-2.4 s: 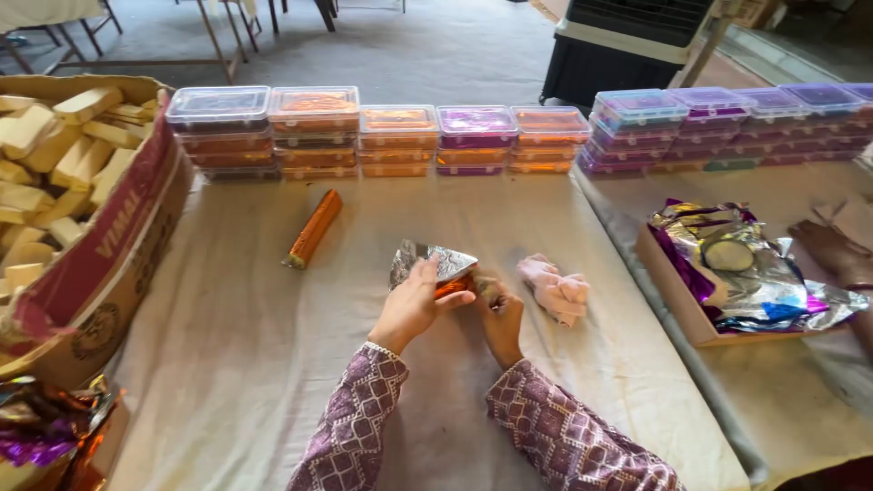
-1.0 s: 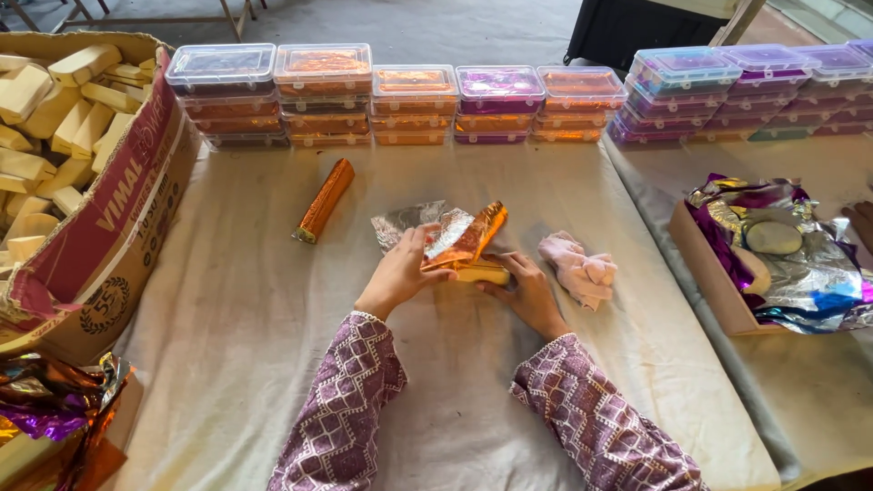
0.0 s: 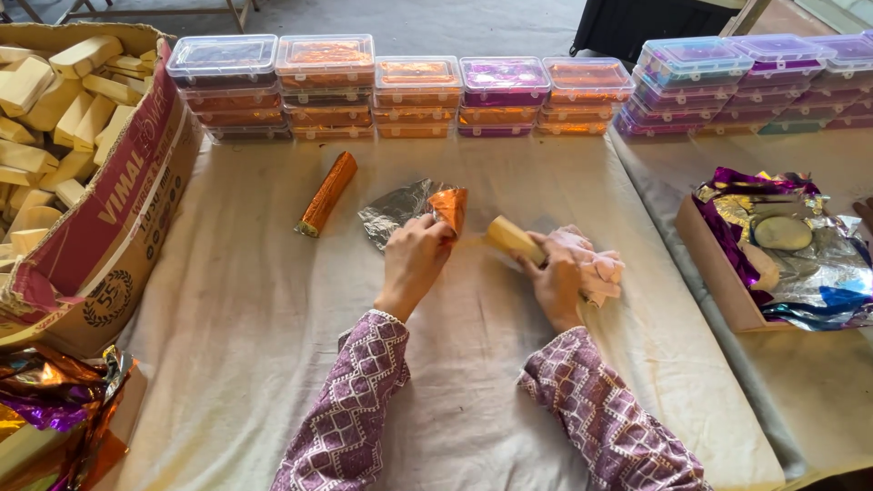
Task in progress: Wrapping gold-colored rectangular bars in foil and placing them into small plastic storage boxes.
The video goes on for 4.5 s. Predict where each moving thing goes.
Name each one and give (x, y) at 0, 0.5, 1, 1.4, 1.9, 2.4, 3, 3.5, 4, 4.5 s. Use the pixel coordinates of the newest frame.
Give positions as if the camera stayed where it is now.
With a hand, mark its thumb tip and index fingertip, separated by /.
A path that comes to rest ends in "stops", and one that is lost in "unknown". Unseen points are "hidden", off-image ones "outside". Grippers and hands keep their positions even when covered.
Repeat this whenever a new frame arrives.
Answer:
gold-colored rectangular bar: (517, 241) (509, 238) (489, 268) (477, 273) (471, 280) (469, 275) stops
orange and silver foil sheet: (413, 214) (447, 243) (446, 240) (448, 245) (451, 239) stops
left hand: (450, 244)/(449, 237) (502, 332)/(506, 289) (471, 293)/(458, 286) (431, 298)/(438, 255) (453, 298)/(459, 258) (453, 283)/(446, 262) (449, 292)/(445, 264) (456, 321)/(464, 260) (452, 294)/(458, 261) (454, 294)/(453, 266)
right hand: (514, 253)/(530, 232) (510, 254)/(528, 227) (493, 280)/(499, 252) (482, 287)/(482, 257) (476, 295)/(477, 257) (480, 290)/(480, 258) (479, 291)/(479, 257) (479, 290)/(478, 256) (474, 300)/(479, 251) (480, 290)/(483, 261)

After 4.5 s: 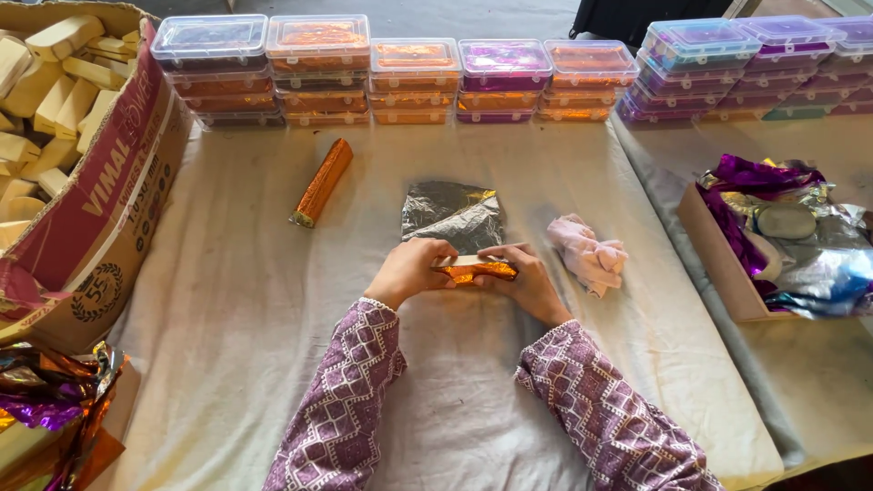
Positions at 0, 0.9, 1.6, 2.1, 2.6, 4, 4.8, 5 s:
orange and silver foil sheet: (453, 229) (453, 233) (453, 231) (458, 236) (460, 235) (458, 232) (460, 245) (461, 247)
left hand: (452, 284)/(452, 256) (465, 287)/(462, 266) (461, 283)/(459, 261) (458, 278)/(463, 245) (446, 287)/(457, 249) (455, 260)/(459, 246) (458, 286)/(454, 253) (457, 288)/(451, 261)

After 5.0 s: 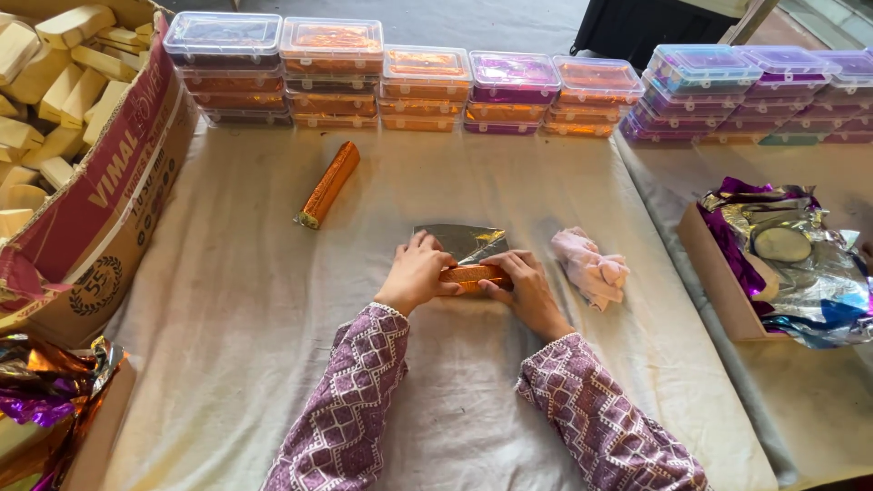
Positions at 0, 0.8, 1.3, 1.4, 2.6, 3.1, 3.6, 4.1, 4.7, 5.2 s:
orange and silver foil sheet: (464, 255) (468, 257) (470, 264) (470, 265) (467, 268) (474, 271) (471, 273) (470, 275) (465, 274) (461, 271)
left hand: (458, 296)/(453, 269) (454, 283)/(450, 262) (456, 278)/(450, 265) (456, 276)/(448, 261) (463, 265)/(450, 253) (464, 270)/(458, 259) (459, 268)/(454, 258) (461, 267)/(455, 260) (458, 265)/(459, 261) (418, 257)/(425, 252)
right hand: (482, 283)/(484, 262) (481, 284)/(489, 252) (492, 280)/(490, 258) (491, 278)/(490, 255) (489, 281)/(492, 258) (493, 276)/(509, 231) (505, 268)/(509, 242) (514, 271)/(509, 262) (485, 275)/(486, 245) (485, 276)/(482, 267)

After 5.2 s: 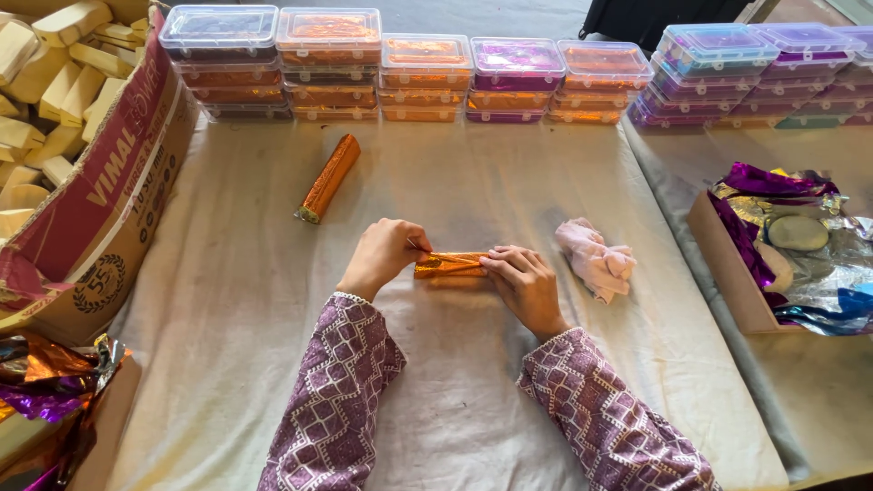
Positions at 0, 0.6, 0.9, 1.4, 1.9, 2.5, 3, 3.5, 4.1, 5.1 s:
gold-colored rectangular bar: (464, 265) (469, 262) (471, 262) (470, 255) (473, 247) (375, 202) (360, 183) (362, 183) (360, 183) (353, 182)
orange and silver foil sheet: (464, 265) (469, 262) (471, 262) (470, 255) (473, 247) (375, 202) (360, 183) (362, 183) (360, 183) (353, 182)
orange foil-wrapped bar: (327, 177) (327, 177) (327, 177) (327, 177) (327, 177) (327, 177) (327, 177) (327, 177) (327, 177) (308, 174)
left hand: (420, 251)/(427, 245) (466, 271)/(462, 257) (460, 256)/(458, 255) (464, 273)/(456, 246) (461, 261)/(464, 236) (377, 223)/(358, 221) (355, 201)/(336, 202) (355, 202)/(337, 198) (351, 207)/(331, 195) (351, 204)/(322, 194)
right hand: (488, 270)/(485, 261) (491, 271)/(483, 259) (483, 285)/(484, 257) (490, 276)/(485, 243) (491, 265)/(495, 232) (491, 262)/(502, 226) (495, 266)/(503, 230) stops

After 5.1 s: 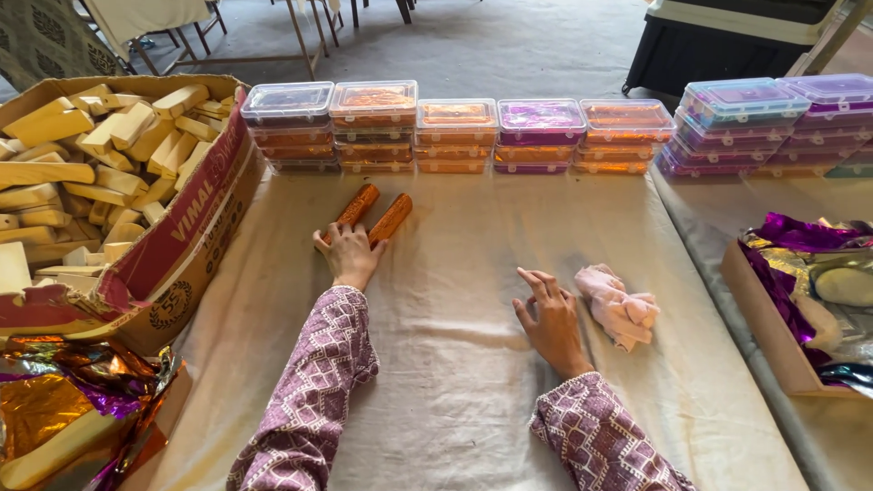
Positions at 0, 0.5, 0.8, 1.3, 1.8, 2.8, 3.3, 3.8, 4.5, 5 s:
pink cloth: (617, 304) (617, 304) (617, 304) (563, 289) hidden (566, 269) (568, 270) (573, 273) (578, 273) (596, 258)
clear plastic hinged box: hidden hidden hidden hidden outside hidden hidden (294, 481) (520, 278) (509, 280)
left hand: (385, 242)/(360, 233) (421, 253)/(391, 212) (514, 418)/(483, 344) (370, 444)/(417, 390) outside unknown
right hand: (515, 303)/(521, 269) (519, 302)/(526, 269) (565, 284)/(574, 261) (561, 299)/(571, 277) (569, 281)/(563, 279) (561, 280)/(575, 259) (561, 279)/(574, 261) (566, 282)/(576, 260) (569, 279)/(580, 259) (591, 264)/(615, 253)

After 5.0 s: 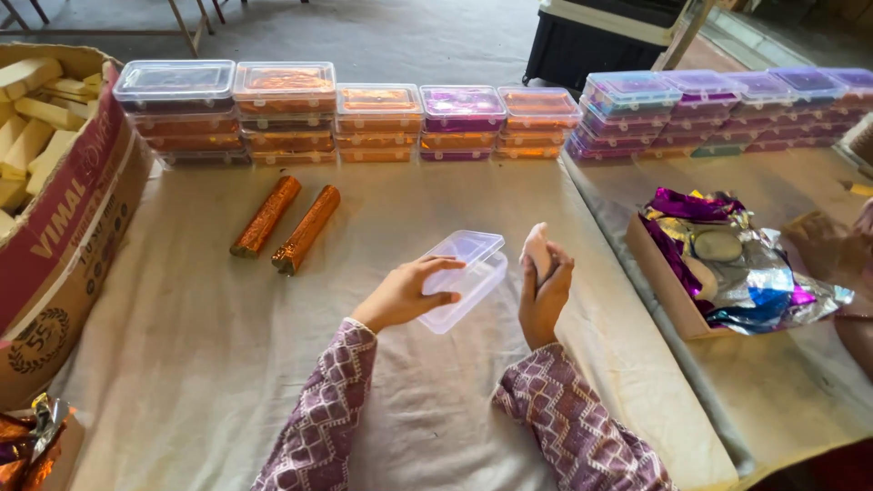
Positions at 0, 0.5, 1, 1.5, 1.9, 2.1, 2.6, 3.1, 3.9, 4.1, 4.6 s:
pink cloth: (536, 251) (472, 282) (473, 276) (449, 271) (428, 297) (463, 296) (447, 290) (447, 290) (447, 290) (447, 290) (452, 285)
clear plastic hinged box: (458, 281) (440, 278) (443, 272) stops
left hand: (458, 298)/(461, 266) (396, 246)/(384, 238) (446, 322)/(410, 243) (444, 322)/(396, 257) (446, 327)/(398, 259) (448, 328)/(407, 262) (445, 330)/(405, 265) (445, 328)/(407, 264) (445, 327)/(408, 263) (445, 327)/(406, 262) (446, 325)/(397, 258)
right hand: (532, 257)/(553, 245) (474, 291)/(471, 273) (470, 285)/(482, 267) (446, 275)/(455, 266) (439, 298)/(425, 288) (472, 298)/(467, 302) (612, 485)/outside outside outside (534, 453)/(543, 472) (449, 285)/(449, 280)

